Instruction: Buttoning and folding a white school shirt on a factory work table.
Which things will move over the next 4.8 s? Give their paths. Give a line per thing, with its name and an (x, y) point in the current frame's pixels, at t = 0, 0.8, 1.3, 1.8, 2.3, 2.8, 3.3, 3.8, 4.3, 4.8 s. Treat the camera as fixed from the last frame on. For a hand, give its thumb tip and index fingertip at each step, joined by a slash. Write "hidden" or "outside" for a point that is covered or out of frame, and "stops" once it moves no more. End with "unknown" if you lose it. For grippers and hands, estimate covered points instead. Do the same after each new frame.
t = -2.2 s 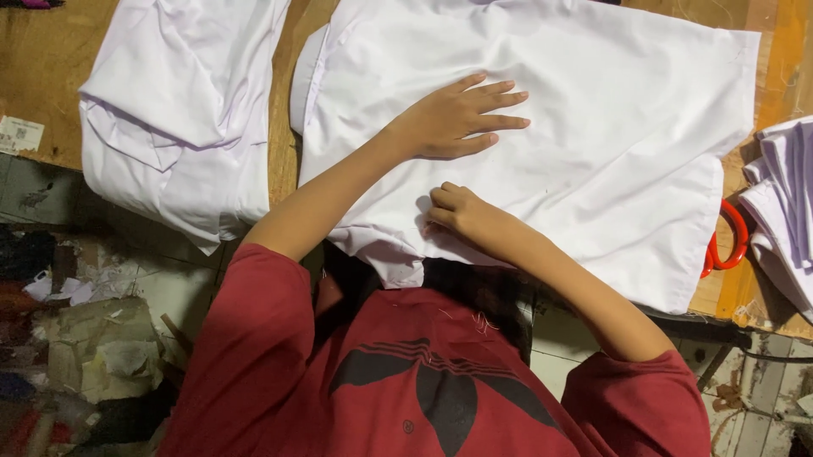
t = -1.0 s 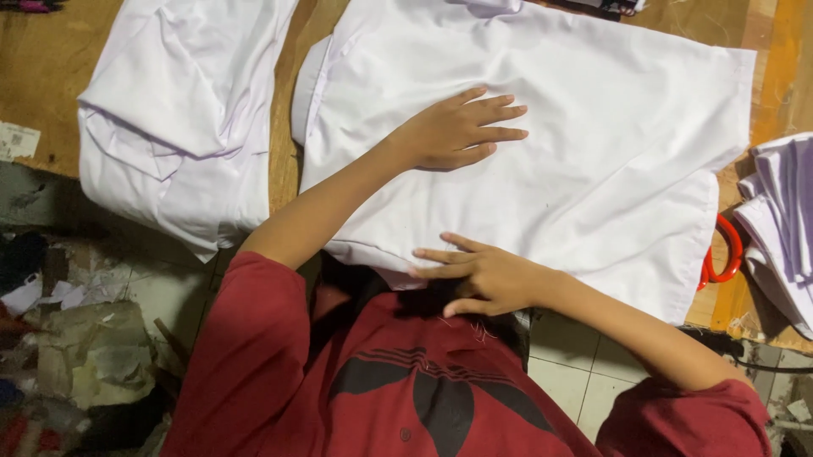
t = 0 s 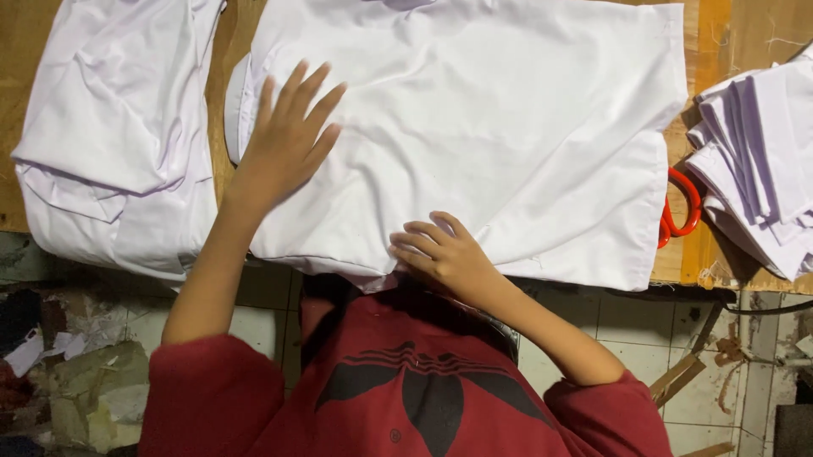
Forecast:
white short-sleeved school shirt: (457, 129) (457, 129) (460, 133) (463, 127) (465, 137) (456, 140) (467, 107) (465, 116) (466, 101) (462, 108)
left hand: (339, 131)/(346, 88) (384, 173)/(397, 140) (395, 192)/(409, 168) (459, 253)/(451, 244) (395, 159)/(399, 153) outside/(292, 5) outside (416, 111)/(437, 85) (437, 123)/(459, 98) (432, 134)/(454, 120)
right hand: (400, 273)/(394, 247) (650, 167)/(654, 164) (577, 253)/(581, 238) (521, 267)/(513, 258) (666, 193)/(665, 173) (656, 31)/(672, 42) outside (480, 212)/(467, 174) (476, 224)/(474, 189) (493, 237)/(492, 206)

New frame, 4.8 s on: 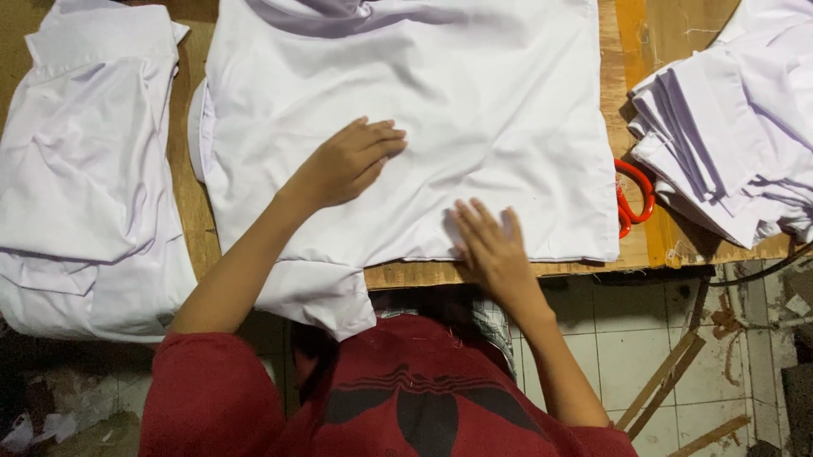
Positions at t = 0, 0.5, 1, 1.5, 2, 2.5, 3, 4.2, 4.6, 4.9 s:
left hand: (384, 160)/(403, 144) (384, 178)/(410, 165) (390, 177)/(406, 167) stops
right hand: (459, 248)/(452, 219) (568, 253)/(585, 223) (588, 246)/(600, 230) (603, 255)/(628, 234) (598, 230)/(607, 213) (639, 192)/(644, 198) (544, 217)/(551, 213) (662, 206)/(661, 220) (562, 234)/(566, 230) (583, 223)/(588, 225)

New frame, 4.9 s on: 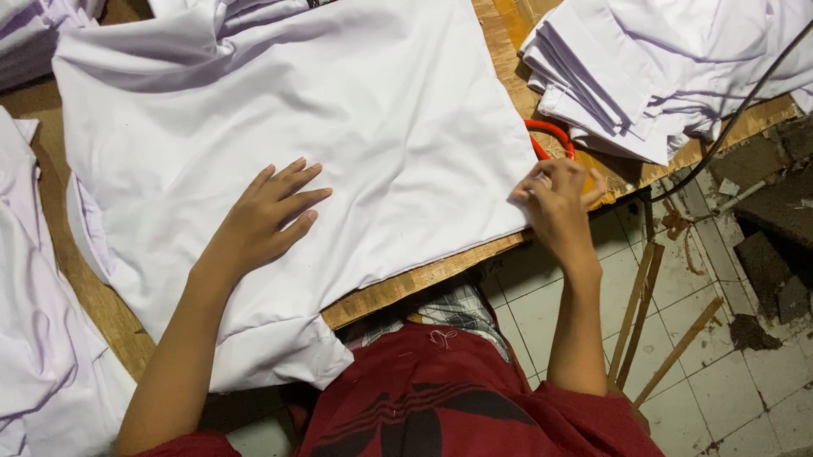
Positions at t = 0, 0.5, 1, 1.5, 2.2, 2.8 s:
right hand: (520, 193)/(525, 193) (567, 194)/(571, 197) (562, 213)/(566, 213) (477, 220)/(468, 202) (453, 240)/(449, 252) (455, 260)/(439, 257)

